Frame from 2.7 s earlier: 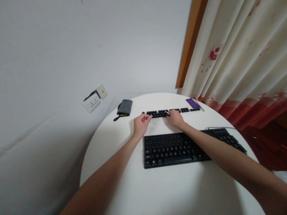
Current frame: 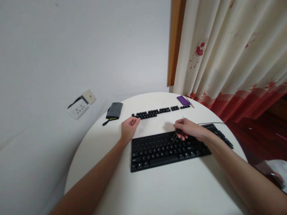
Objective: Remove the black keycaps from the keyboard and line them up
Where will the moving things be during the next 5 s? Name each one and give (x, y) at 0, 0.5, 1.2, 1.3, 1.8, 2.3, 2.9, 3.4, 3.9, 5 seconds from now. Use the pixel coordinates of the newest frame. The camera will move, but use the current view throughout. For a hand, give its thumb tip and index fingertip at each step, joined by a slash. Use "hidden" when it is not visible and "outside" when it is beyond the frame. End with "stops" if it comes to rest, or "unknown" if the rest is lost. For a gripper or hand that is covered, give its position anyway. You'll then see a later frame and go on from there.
wire keycap puller with black handle: (178, 130) (170, 129) (169, 127) (166, 132) (167, 133) (168, 122) (165, 118) (162, 113) (161, 113) (180, 106)
black keycap: (173, 141) (161, 133) (159, 132) (160, 133) (160, 133) (165, 123) (162, 120) (160, 116) stops
left hand: (140, 119)/(139, 122) (160, 138)/(162, 131) (158, 134)/(159, 132) (158, 135)/(160, 132) (158, 136)/(160, 133) (138, 119)/(141, 121) stops
right hand: (173, 126)/(177, 131) (168, 122)/(170, 129) (171, 121)/(167, 126) (165, 128)/(162, 131) (163, 135)/(160, 133) (167, 125)/(169, 126) (165, 121)/(167, 122) (162, 117)/(163, 118) (162, 117)/(163, 117) (176, 102)/(171, 104)

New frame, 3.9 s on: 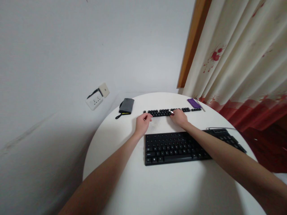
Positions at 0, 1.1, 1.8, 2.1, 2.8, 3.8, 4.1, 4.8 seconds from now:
wire keycap puller with black handle: (172, 112) (195, 107) (194, 128) (196, 128) (196, 130) (194, 130) (195, 127) (186, 132)
black keycap: hidden hidden hidden hidden hidden (189, 140) (186, 133) (175, 135)
left hand: (150, 115)/(153, 118) (152, 116)/(154, 119) (176, 142)/(179, 142) (177, 142)/(179, 142) (176, 143)/(179, 142) (176, 143)/(179, 142) (177, 142)/(178, 141) (174, 136)/(176, 135)
right hand: (172, 116)/(172, 117) (193, 103)/(186, 104) (192, 123)/(193, 130) (192, 126)/(194, 132) (191, 131)/(195, 137) (190, 128)/(193, 133) (190, 119)/(192, 126) (183, 127)/(185, 135)

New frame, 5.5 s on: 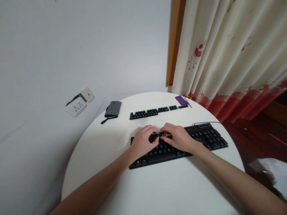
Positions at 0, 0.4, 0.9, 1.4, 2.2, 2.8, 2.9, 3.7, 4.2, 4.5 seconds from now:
wire keycap puller with black handle: (167, 135) (177, 120) (170, 112) (163, 111) (162, 110) (162, 110) (162, 110) (188, 114) (183, 126) (184, 125)
black keycap: (160, 134) (171, 120) (166, 117) (160, 115) (160, 114) stops
right hand: (164, 137)/(161, 135) (174, 122)/(174, 120) (168, 118)/(169, 117) (163, 117)/(163, 116) (162, 115)/(162, 115) (162, 115)/(162, 115) (162, 115)/(162, 115) (186, 107)/(182, 111) (178, 127)/(181, 131) (179, 127)/(182, 130)

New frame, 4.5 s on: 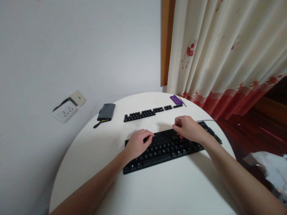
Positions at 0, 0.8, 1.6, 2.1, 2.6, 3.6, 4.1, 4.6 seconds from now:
wire keycap puller with black handle: (178, 125) (178, 128) (177, 128) (162, 133) (164, 132) (161, 140) (164, 129) (163, 116)
black keycap: hidden hidden (171, 134) (153, 136) (150, 136) (152, 136) (157, 127) (161, 118)
left hand: (151, 137)/(155, 138) (151, 137)/(155, 138) (152, 137)/(155, 137) (153, 140)/(154, 136) (152, 139)/(153, 136) (151, 140)/(152, 136) (150, 134)/(152, 132) (150, 134)/(153, 137)
right hand: (174, 127)/(177, 131) (172, 132)/(176, 134) (172, 124)/(178, 127) (159, 129)/(163, 134) (165, 121)/(163, 132) (156, 139)/(153, 136) (160, 129)/(160, 127) (162, 119)/(164, 120)

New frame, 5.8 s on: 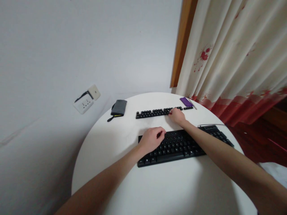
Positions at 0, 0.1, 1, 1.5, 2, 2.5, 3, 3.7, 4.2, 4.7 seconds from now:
wire keycap puller with black handle: (171, 112) (171, 112) (181, 105) (198, 125) (197, 126) (197, 126) (196, 128) (194, 125) (177, 133) (177, 133)
black keycap: hidden hidden hidden hidden hidden (192, 138) (192, 138) (184, 128) (166, 134) (167, 135)
left hand: (163, 133)/(166, 136) (164, 133)/(166, 136) (163, 134)/(166, 136) (163, 133)/(166, 136) (164, 133)/(165, 136) (163, 133)/(165, 136) (164, 133)/(166, 136) (164, 133)/(166, 134) (167, 138)/(168, 135) (166, 138)/(167, 136)
right hand: (170, 115)/(170, 115) (170, 115)/(170, 115) (178, 103)/(176, 107) (194, 113)/(194, 124) (190, 121)/(194, 130) (189, 122)/(192, 130) (187, 128)/(194, 134) (191, 115)/(190, 123) (175, 128)/(176, 136) (176, 126)/(176, 135)

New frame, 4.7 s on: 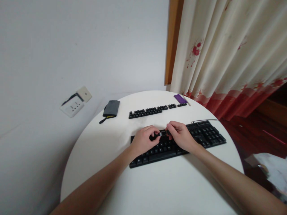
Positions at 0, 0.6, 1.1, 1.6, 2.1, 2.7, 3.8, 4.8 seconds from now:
wire keycap puller with black handle: (168, 131) (169, 130) (169, 133) (172, 120) (169, 112) (168, 110) (179, 103) (193, 126)
black keycap: (159, 134) (158, 133) (159, 132) (165, 119) (166, 113) (164, 111) stops
left hand: (158, 137)/(159, 135) (157, 136)/(158, 134) (157, 136)/(159, 133) (156, 130)/(157, 133) stops
right hand: (167, 125)/(167, 133) (168, 123)/(168, 131) (164, 133)/(160, 130) (166, 121)/(166, 120) (167, 114)/(166, 113) (167, 113)/(167, 114) (176, 101)/(174, 107) (187, 119)/(191, 126)

